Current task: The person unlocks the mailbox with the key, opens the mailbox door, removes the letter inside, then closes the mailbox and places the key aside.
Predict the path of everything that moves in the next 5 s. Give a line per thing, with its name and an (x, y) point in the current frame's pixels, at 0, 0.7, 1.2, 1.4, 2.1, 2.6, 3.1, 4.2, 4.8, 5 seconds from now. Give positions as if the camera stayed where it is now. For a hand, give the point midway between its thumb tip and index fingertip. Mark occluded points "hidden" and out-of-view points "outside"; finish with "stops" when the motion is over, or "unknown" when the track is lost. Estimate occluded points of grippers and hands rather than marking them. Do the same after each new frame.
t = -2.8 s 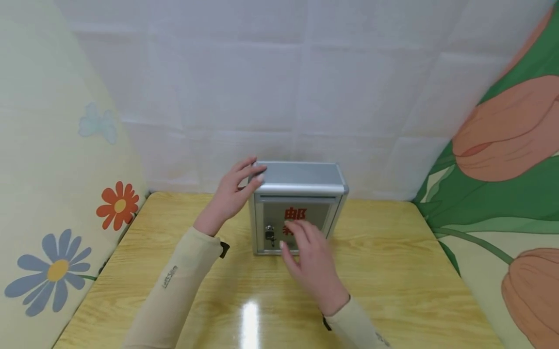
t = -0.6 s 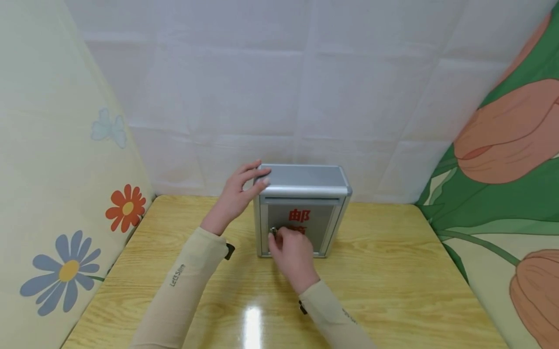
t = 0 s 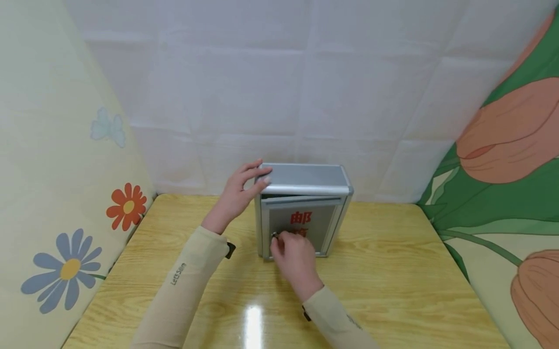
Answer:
right hand: (278, 248) (287, 238) (271, 217) (271, 219) (295, 253) (339, 266) (370, 264) (413, 244) (405, 242) (393, 242)

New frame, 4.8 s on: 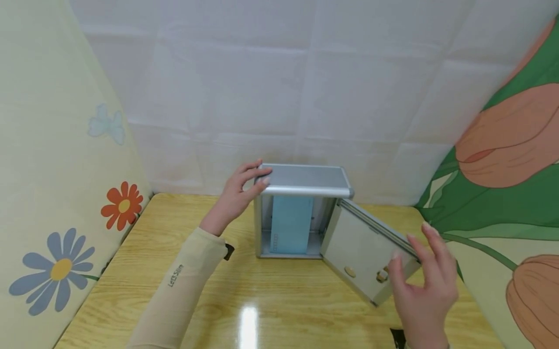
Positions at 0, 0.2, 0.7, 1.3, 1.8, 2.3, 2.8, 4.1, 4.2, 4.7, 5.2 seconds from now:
light blue envelope: (291, 225) (291, 225) (291, 225) (291, 225) (291, 225) (291, 225) (288, 225) (286, 227) (285, 227) (291, 227) (300, 233)
right hand: (409, 246) (398, 246) (350, 243) (315, 238) (307, 238) (305, 236) (305, 230) (301, 231) (300, 233) (305, 233) (317, 242)

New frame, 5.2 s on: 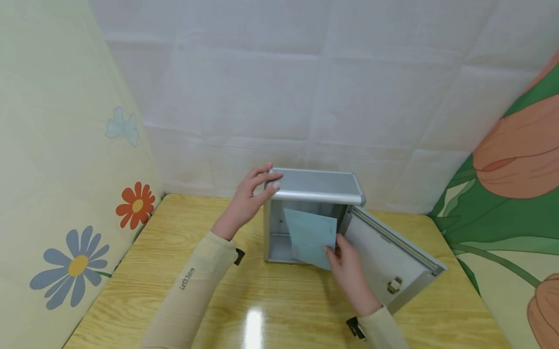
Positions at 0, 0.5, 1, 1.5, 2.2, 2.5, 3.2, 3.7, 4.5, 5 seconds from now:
light blue envelope: (311, 238) (300, 254) (300, 287) (308, 305) (308, 303) (307, 295) (304, 291) stops
right hand: (327, 247) (324, 265) (315, 293) (304, 324) (304, 323) (304, 311) (300, 299) (310, 274) (368, 240) (377, 245)

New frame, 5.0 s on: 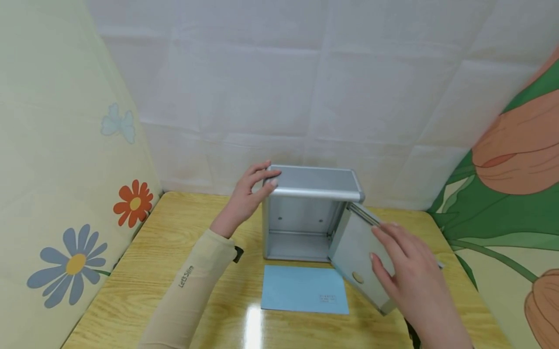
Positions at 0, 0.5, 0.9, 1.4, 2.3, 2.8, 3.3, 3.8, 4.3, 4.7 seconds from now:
right hand: (375, 242) (368, 250) (354, 257) (315, 262) (292, 242) (285, 226) (286, 215) (288, 209) (290, 213) (290, 236)

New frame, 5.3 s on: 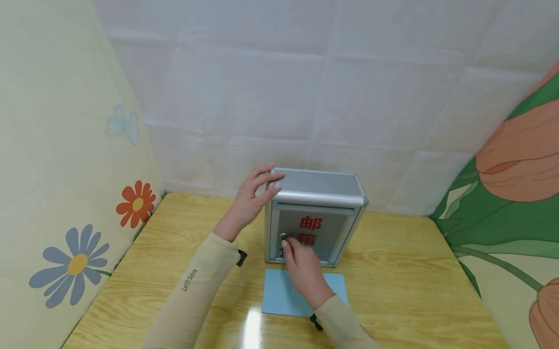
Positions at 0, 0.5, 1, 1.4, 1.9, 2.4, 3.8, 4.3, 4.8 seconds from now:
bunch of black-headed keys: (284, 244) (283, 246) (283, 245) (283, 245) (282, 245) (282, 246) (308, 265) (346, 279) (359, 292)
right hand: (284, 245) (282, 246) (283, 245) (283, 245) (283, 246) (281, 245) (305, 266) (343, 280) (359, 293)

